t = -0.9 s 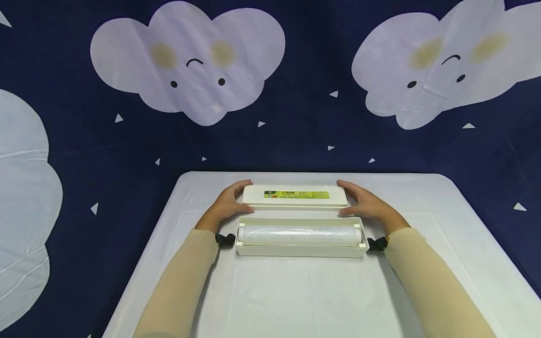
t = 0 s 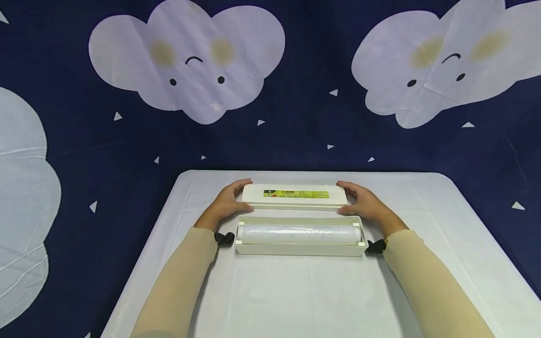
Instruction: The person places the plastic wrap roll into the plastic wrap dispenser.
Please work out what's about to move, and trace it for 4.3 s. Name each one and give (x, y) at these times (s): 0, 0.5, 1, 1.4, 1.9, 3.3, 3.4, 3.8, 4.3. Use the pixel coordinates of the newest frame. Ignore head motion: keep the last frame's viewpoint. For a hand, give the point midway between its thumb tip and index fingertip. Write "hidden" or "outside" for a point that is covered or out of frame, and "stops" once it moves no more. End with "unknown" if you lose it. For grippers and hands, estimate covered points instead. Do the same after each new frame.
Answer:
white dispenser lid with green label: (295, 194) (295, 195) (295, 192) (296, 195) (297, 203) (299, 226) stops
left hand: (253, 194) (253, 196) (250, 194) (248, 195) (246, 205) (244, 226) (244, 227) (244, 230) (245, 231)
right hand: (339, 197) (340, 198) (343, 193) (347, 197) (351, 206) (357, 230) (357, 231) (358, 234) (360, 234)

